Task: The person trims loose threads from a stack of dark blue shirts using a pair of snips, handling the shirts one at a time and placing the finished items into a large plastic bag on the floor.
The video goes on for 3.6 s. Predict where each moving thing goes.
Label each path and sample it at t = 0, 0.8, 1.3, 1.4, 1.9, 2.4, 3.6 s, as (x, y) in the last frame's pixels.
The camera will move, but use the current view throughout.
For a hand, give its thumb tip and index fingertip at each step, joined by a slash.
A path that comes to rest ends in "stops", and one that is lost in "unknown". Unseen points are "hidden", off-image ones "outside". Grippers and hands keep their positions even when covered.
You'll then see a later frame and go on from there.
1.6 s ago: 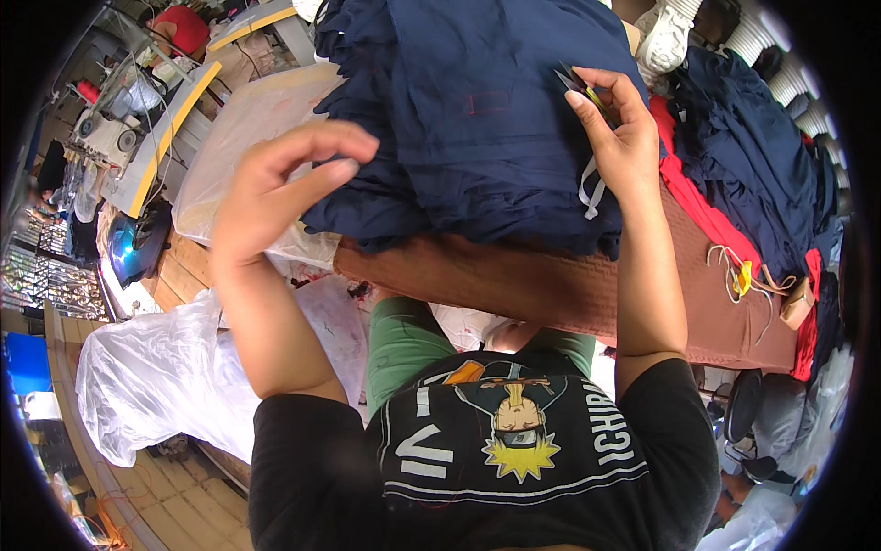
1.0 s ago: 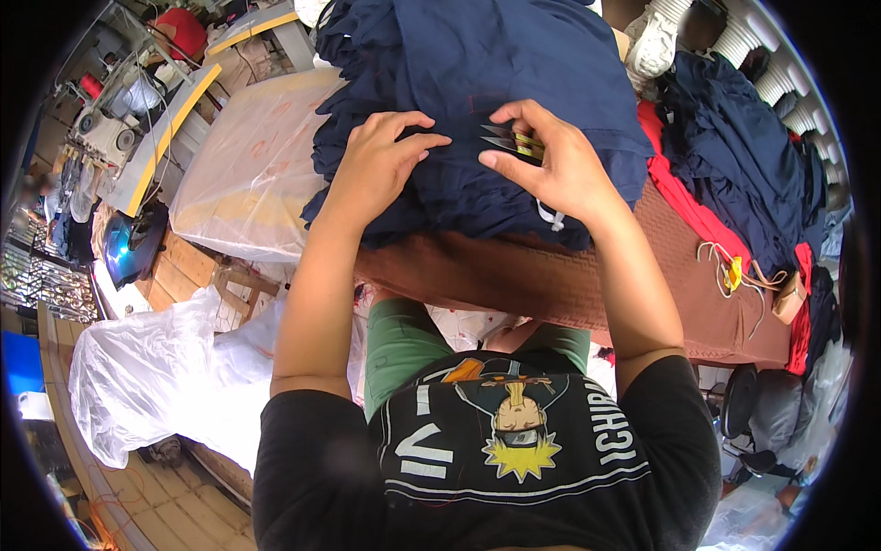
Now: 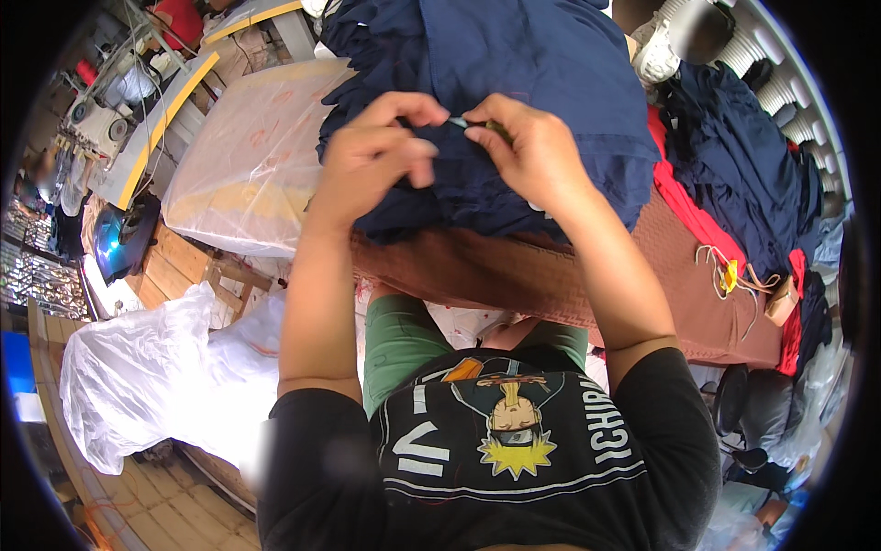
yellow-handled thread snips: (482, 127) (739, 70) (591, 45) (513, 53) (503, 79) (515, 88) (613, 57)
dark blue shirt with logo labels: (493, 103) (544, 104) (501, 98) (492, 102) stops
left hand: (439, 150)/(434, 143) (367, 72)/(396, 68) (459, 83)/(454, 64) (449, 84)/(445, 69) (455, 74)/(453, 70) (481, 135)/(471, 118) (385, 72)/(373, 57)
right hand: (473, 130)/(476, 116) (702, 55)/(698, 53) (538, 45)/(547, 37) (487, 71)/(493, 51) (493, 87)/(493, 72) (507, 94)/(509, 83) (605, 60)/(607, 38)

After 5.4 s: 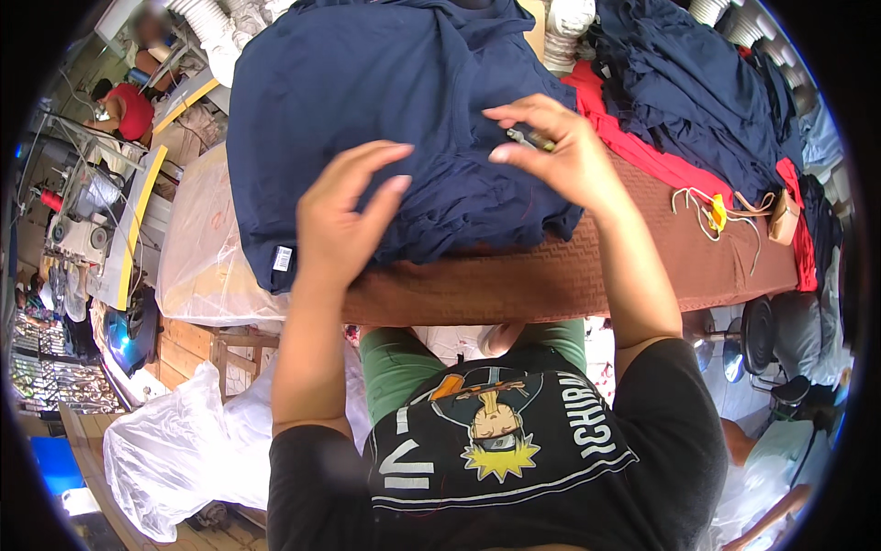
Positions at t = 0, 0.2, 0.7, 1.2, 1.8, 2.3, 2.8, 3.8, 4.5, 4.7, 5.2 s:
yellow-handled thread snips: (531, 139) (507, 145) (517, 118) (513, 126) (535, 116) (503, 139) (508, 119) (534, 127) (499, 167) (469, 178) (498, 153)
dark blue shirt with logo labels: (399, 124) (406, 120) (410, 119) (406, 125) (418, 122) (405, 123) (406, 123) (400, 134) (406, 140) (400, 143) (393, 146)
left hand: (388, 184)/(385, 149) (464, 161)/(465, 104) (475, 135)/(475, 122) (459, 103)/(456, 113) (387, 216)/(396, 191) (457, 154)/(450, 126) (449, 124)/(444, 121) (412, 170)/(401, 165) (423, 156)/(427, 156) (425, 161)/(428, 160) (435, 194)/(419, 181)
right hand: (495, 152)/(488, 113) (473, 152)/(472, 122) (484, 119)/(484, 130) (504, 132)/(509, 120) (518, 123)/(520, 108) (476, 142)/(474, 122) (472, 121)/(473, 115) (518, 138)/(533, 117) (488, 178)/(496, 158) (464, 189)/(472, 172) (485, 164)/(497, 142)

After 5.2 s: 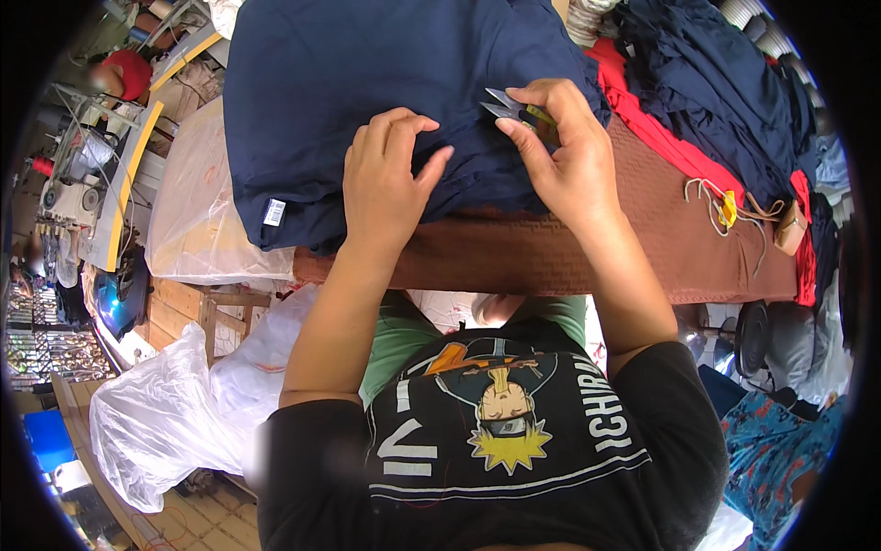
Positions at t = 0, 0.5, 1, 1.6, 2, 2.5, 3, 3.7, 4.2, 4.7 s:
yellow-handled thread snips: (522, 110) (475, 141) (598, 94) (543, 92) (540, 104) (550, 131) (542, 133) (502, 113) (514, 124) (535, 101)
dark blue shirt with logo labels: (406, 94) (405, 95) (410, 93) (387, 79) (420, 79) (436, 66) (438, 69) (433, 66) (429, 65) (427, 62)
left hand: (448, 149)/(432, 133) (447, 158)/(443, 152) (383, 144)/(385, 143) (471, 78)/(495, 66) (454, 80)/(472, 64) (479, 118)/(475, 93) (462, 121)/(456, 94) (474, 124)/(455, 94) (443, 111)/(436, 97) (435, 106)/(437, 94)
right hand: (506, 120)/(521, 99) (477, 147)/(484, 130) (566, 90)/(586, 74) (496, 98)/(507, 81) (487, 107)/(498, 88) (500, 116)/(504, 102) (496, 134)/(510, 101) (479, 114)/(487, 96) (490, 130)/(505, 98) (499, 111)/(514, 83)

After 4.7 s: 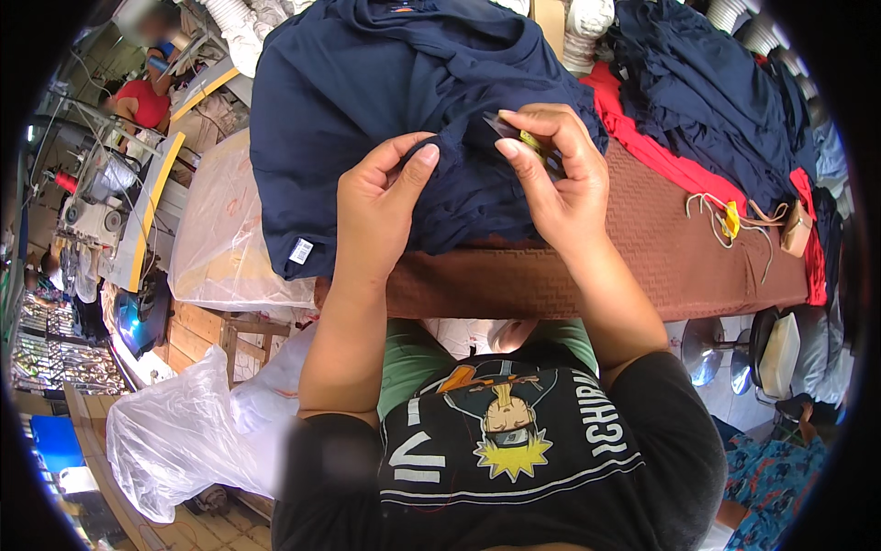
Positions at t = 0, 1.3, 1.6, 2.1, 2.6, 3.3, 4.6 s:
yellow-handled thread snips: (523, 139) (622, 52) (704, 13) (654, 126) (599, 144) (595, 156) (585, 147)
dark blue shirt with logo labels: (427, 110) (440, 86) (450, 39) (440, 126) (449, 128) (459, 126) (440, 138)
left hand: (436, 149)/(438, 137) outside (233, 6)/(227, 11) (360, 143)/(359, 128) (542, 146)/(545, 130) (530, 130)/(523, 127) (537, 164)/(536, 143)
right hand: (492, 150)/(503, 124) (572, 34)/(572, 16) (675, 5)/outside (615, 116)/(608, 101) (575, 138)/(582, 130) (569, 152)/(568, 149) (572, 149)/(580, 136)

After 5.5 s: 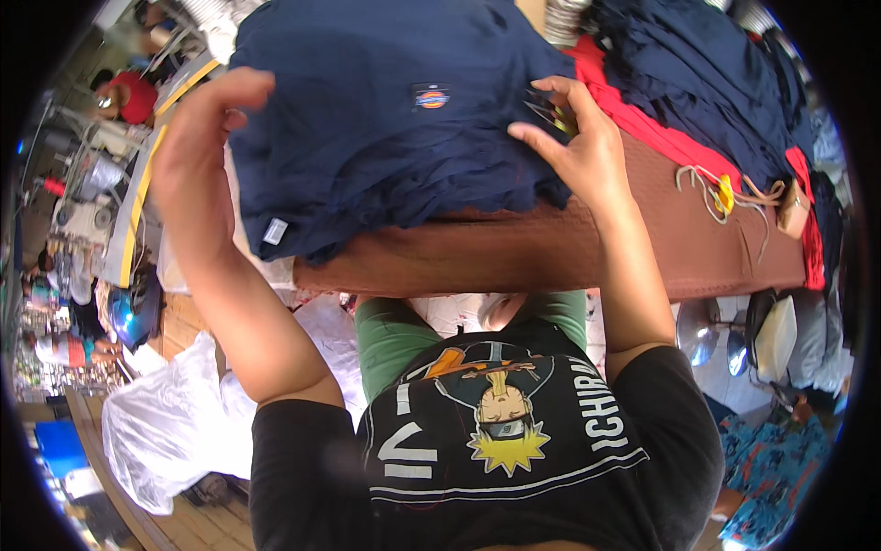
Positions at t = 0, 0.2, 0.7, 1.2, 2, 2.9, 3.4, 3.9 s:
yellow-handled thread snips: (552, 116) (552, 116) (508, 99) (454, 84) (474, 52) (460, 99) (459, 100) (443, 123)
dark blue shirt with logo labels: (399, 107) (376, 109) (382, 51) (373, 78) (377, 91) (373, 99) (354, 97) (374, 93)
left hand: (214, 105)/(257, 102) (283, 142)/(263, 139) (298, 29)/(287, 37) (358, 49)/(367, 34) (424, 81)/(415, 81) (419, 65)/(411, 71) (385, 129)/(367, 123) (374, 128)/(369, 85)
right hand: (520, 125)/(539, 95) (531, 112)/(533, 91) outside (428, 79)/(433, 58) (451, 62)/(465, 41) (446, 102)/(454, 93) (450, 108)/(460, 88) (408, 133)/(416, 129)

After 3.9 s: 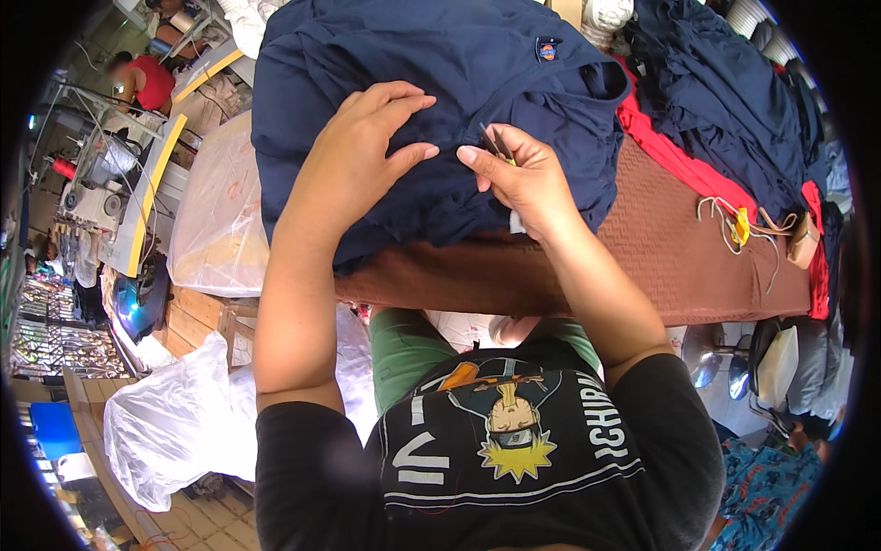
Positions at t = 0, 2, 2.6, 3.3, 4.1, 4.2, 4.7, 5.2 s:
yellow-handled thread snips: (498, 147) (518, 144) (518, 135) (521, 149) (511, 155) (499, 151) (492, 135) (537, 102)
dark blue shirt with logo labels: (440, 110) (435, 116) (437, 114) (426, 122) (430, 121) (428, 121) (426, 122) (389, 145)
left hand: (430, 145)/(430, 99) (438, 141)/(439, 134) (450, 141)/(444, 140) (268, 255)/(323, 240) (437, 133)/(437, 130) (433, 129)/(433, 128) (438, 129)/(436, 124) (188, 207)/(281, 184)
right hand: (463, 154)/(468, 149) (474, 146)/(475, 136) (498, 148)/(505, 126) (495, 167)/(499, 132) (474, 167)/(477, 152) (478, 165)/(483, 145) (466, 144)/(475, 131) (508, 117)/(521, 96)

